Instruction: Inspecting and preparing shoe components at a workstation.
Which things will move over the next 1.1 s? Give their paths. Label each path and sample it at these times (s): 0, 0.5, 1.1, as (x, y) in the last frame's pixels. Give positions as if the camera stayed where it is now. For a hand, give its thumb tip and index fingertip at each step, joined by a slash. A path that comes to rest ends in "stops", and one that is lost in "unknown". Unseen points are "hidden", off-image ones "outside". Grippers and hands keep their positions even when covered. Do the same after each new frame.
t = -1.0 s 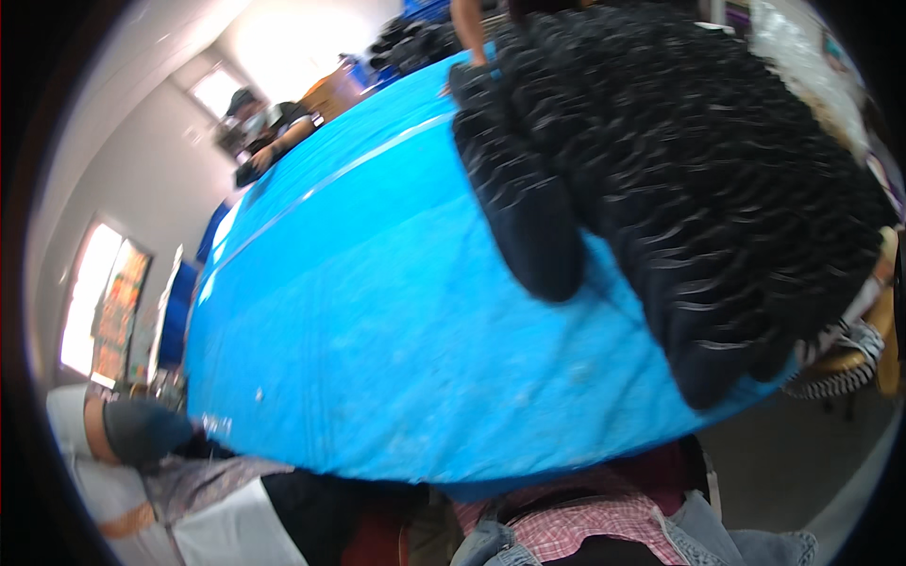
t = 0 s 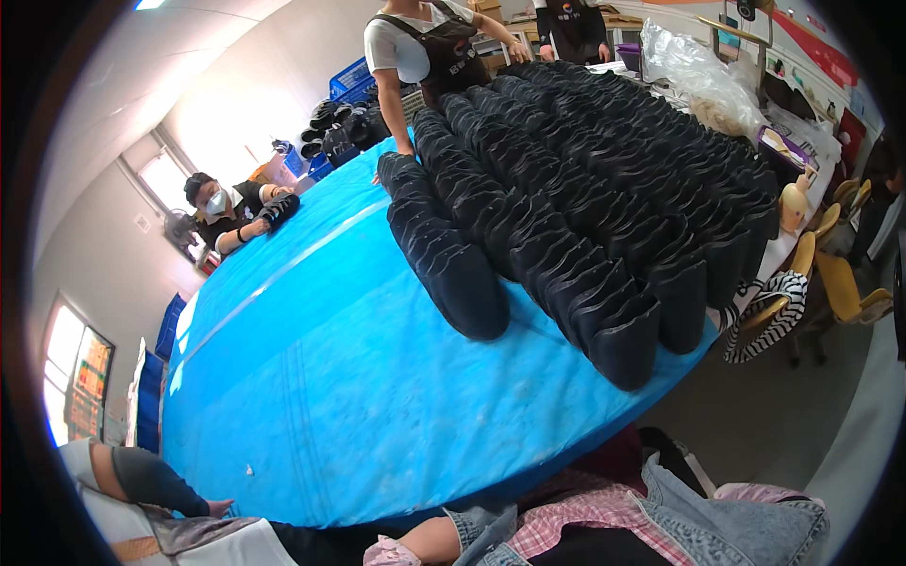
left hand: (514, 518)/(501, 516) (471, 520)/(456, 518) (440, 477)/(428, 478)

